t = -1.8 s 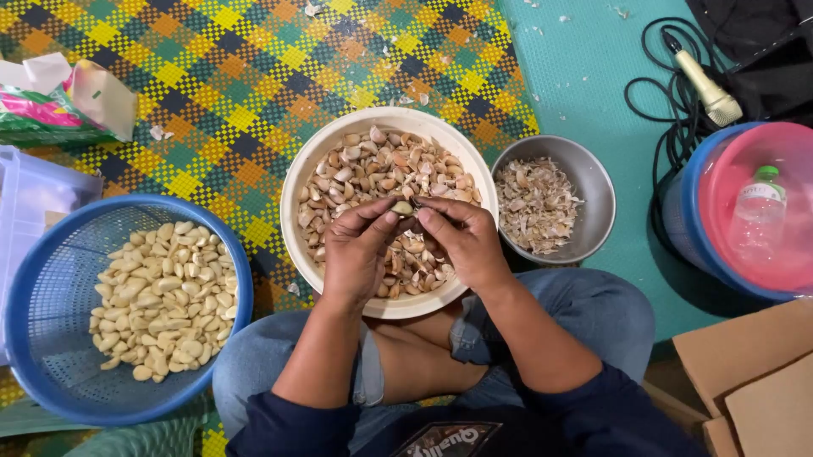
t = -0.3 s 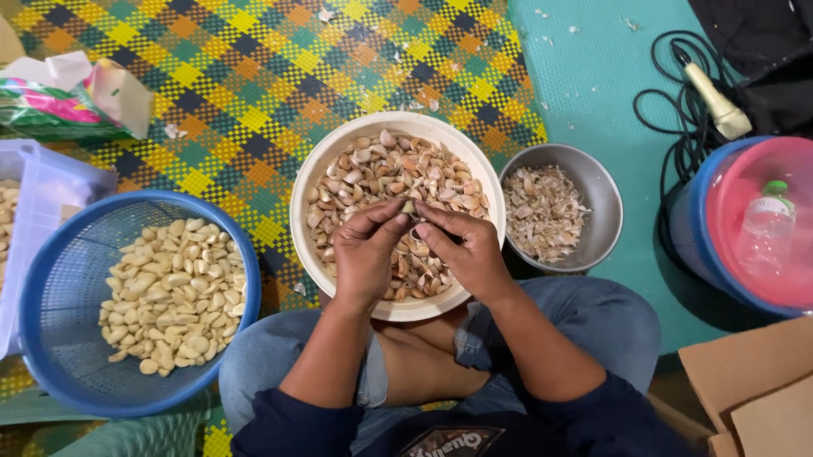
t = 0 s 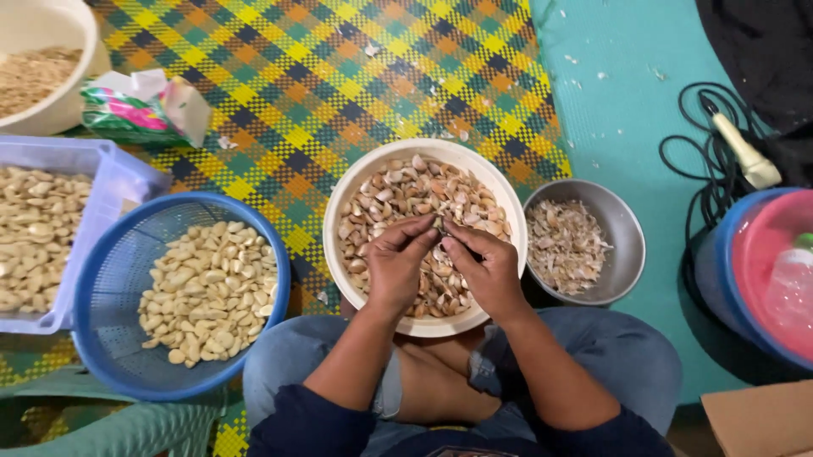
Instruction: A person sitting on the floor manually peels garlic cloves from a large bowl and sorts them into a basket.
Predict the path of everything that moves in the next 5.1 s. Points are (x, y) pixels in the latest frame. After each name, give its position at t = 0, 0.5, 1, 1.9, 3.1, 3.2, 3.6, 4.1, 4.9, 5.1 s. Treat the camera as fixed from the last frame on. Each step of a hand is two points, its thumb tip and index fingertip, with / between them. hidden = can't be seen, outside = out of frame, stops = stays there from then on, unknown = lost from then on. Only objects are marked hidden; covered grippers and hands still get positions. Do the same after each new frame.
left hand: (435, 232)/(427, 220) (433, 232)/(429, 221) (414, 225)/(415, 211) (424, 234)/(416, 226) (420, 226)/(417, 218) (421, 227)/(417, 219) (426, 229)/(420, 224) (415, 221)/(414, 207) (438, 229)/(422, 215) (443, 233)/(421, 216)
right hand: (444, 242)/(444, 225) (448, 236)/(446, 227) (460, 235)/(457, 221) (443, 247)/(441, 224) (448, 240)/(447, 219) (445, 244)/(444, 222) (447, 239)/(441, 222) (455, 236)/(449, 219) (444, 247)/(441, 217) (450, 247)/(448, 220)

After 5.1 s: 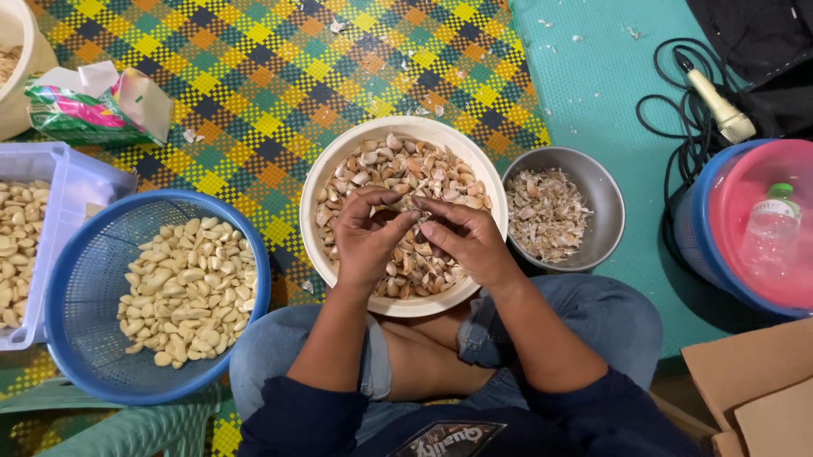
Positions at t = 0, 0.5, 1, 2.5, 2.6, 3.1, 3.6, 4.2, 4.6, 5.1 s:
garlic clove: (405, 207) (394, 217) (365, 209) (394, 218) (397, 216) (412, 210) stops
small knife with yellow and red handle: (436, 222) (445, 242) (509, 230) (500, 226) (472, 231) (446, 227) (440, 227) (436, 223) (436, 220) (445, 217)
left hand: (418, 214)/(395, 198) (417, 222)/(390, 204) (343, 200)/(348, 207) (383, 224)/(381, 208) (387, 222)/(384, 204) (399, 219)/(394, 202) (403, 215)/(399, 198) (404, 215)/(398, 202) (407, 213)/(397, 202) (409, 213)/(403, 197)
right hand: (427, 227)/(423, 201) (436, 230)/(427, 216) (506, 200)/(503, 186) (493, 223)/(487, 201) (463, 229)/(456, 212) (435, 228)/(428, 209) (429, 230)/(425, 211) (426, 228)/(423, 210) (431, 222)/(425, 206) (438, 217)/(433, 204)

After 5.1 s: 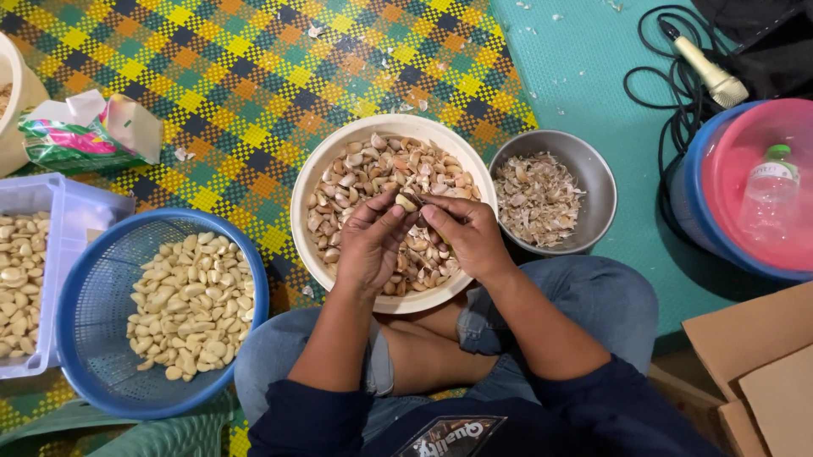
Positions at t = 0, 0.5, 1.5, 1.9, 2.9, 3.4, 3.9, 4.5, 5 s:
left hand: (399, 209)/(392, 194) (402, 214)/(392, 198) (407, 216)/(393, 201) (401, 212)/(393, 194) (391, 211)/(386, 196) (395, 210)/(388, 199) (400, 212)/(390, 196) (395, 210)/(386, 197) (390, 211)/(382, 209)
right hand: (427, 211)/(422, 198) (421, 221)/(416, 203) (419, 216)/(412, 202) (432, 205)/(429, 194) (415, 224)/(412, 204) (416, 219)/(414, 202) (429, 207)/(424, 197) (420, 218)/(417, 198) (416, 221)/(413, 199)

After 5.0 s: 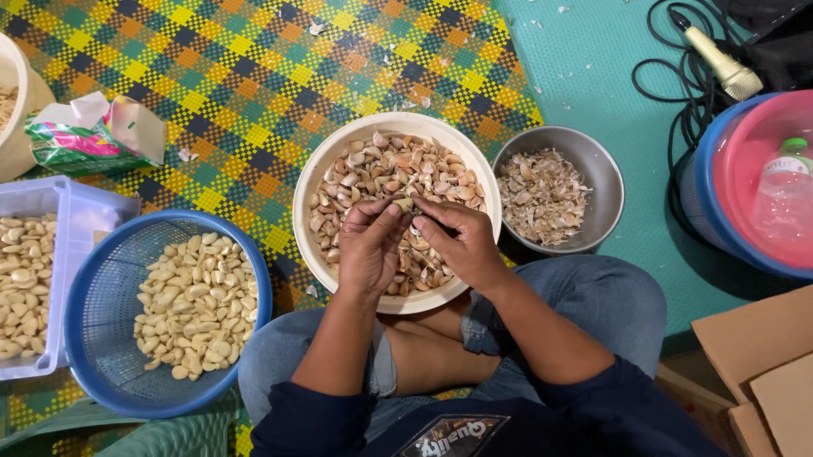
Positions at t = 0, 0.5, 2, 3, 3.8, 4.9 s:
garlic clove: (403, 204) (406, 207) (402, 208) (402, 203) (392, 211) (198, 279)
small knife with yellow and red handle: (432, 217) (435, 216) (435, 218) (434, 217) (452, 209) (582, 169)
left hand: (391, 211)/(383, 209) (397, 213)/(387, 213) (395, 215)/(388, 202) (402, 214)/(395, 199) (395, 222)/(387, 206) (200, 265)/(180, 251)
right hand: (416, 223)/(412, 200) (422, 216)/(415, 201) (422, 219)/(415, 204) (419, 224)/(415, 205) (439, 205)/(435, 193) (570, 172)/(579, 157)

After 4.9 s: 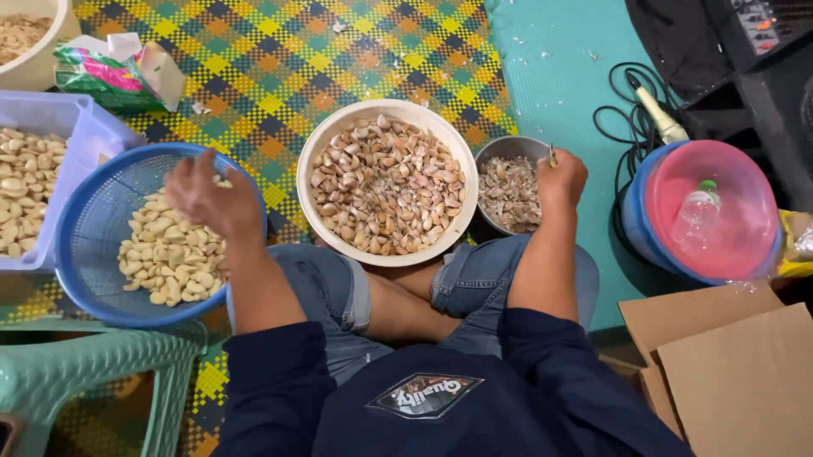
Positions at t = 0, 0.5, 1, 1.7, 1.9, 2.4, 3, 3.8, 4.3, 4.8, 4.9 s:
cream bowl of unpeeled garlic: (387, 183) (387, 183) (400, 177) (400, 173) (399, 163) (373, 107) (365, 97) (371, 96) (376, 100) (397, 160) (404, 179)
small knife with yellow and red handle: (553, 159) (523, 156) (443, 252) (442, 249) (441, 240) (416, 170) (411, 153) (425, 157) (431, 174) hidden hidden
left hand: (224, 173)/(214, 151) (326, 197)/(313, 175) (237, 353)/(222, 332) (240, 355)/(235, 332) (240, 356)/(235, 332) (242, 351)/(232, 327) (269, 344)/(234, 329) (277, 346)/(240, 333) (261, 349)/(247, 331) (261, 341)/(250, 327) (259, 340)/(249, 325)
right hand: (543, 160)/(552, 149) (506, 151)/(524, 166) (387, 249)/(403, 250) (379, 245)/(401, 249) (374, 236)/(397, 238) (360, 165)/(373, 170) (354, 151)/(368, 156) (362, 157)/(380, 158) (368, 159)/(386, 167) (384, 232)/(407, 237) (391, 250)/(409, 257)

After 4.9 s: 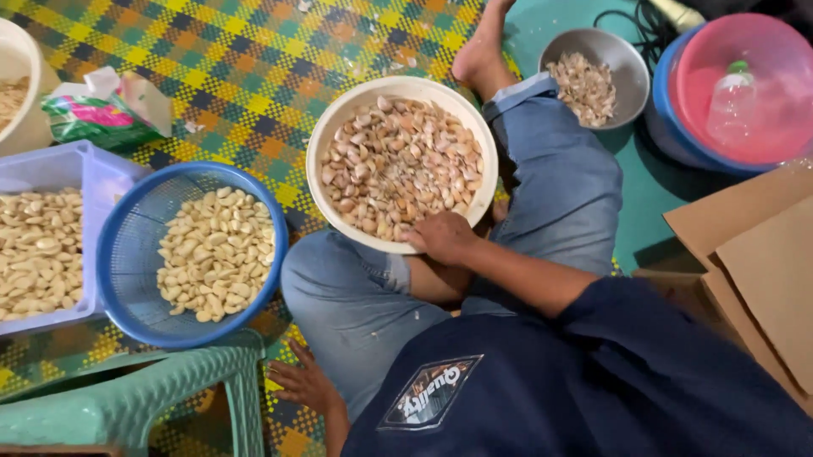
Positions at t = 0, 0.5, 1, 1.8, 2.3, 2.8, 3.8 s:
cream bowl of unpeeled garlic: (401, 165) (414, 170) (424, 168) stops
small knife with yellow and red handle: hidden hidden (488, 172) (493, 165) (494, 164) (492, 167) (478, 199)
left hand: (302, 352)/(289, 340) (298, 350)/(279, 346) (353, 214)/(341, 189) (410, 147)/(392, 129) (444, 183)/(434, 161) (453, 226)/(447, 208) (340, 134)/(327, 123)
right hand: (404, 236)/(424, 239) (420, 248)/(433, 249) (471, 165)/(466, 158) (478, 157)/(472, 154) (479, 156)/(474, 154) (476, 159)/(473, 157) (467, 157)/(462, 167)

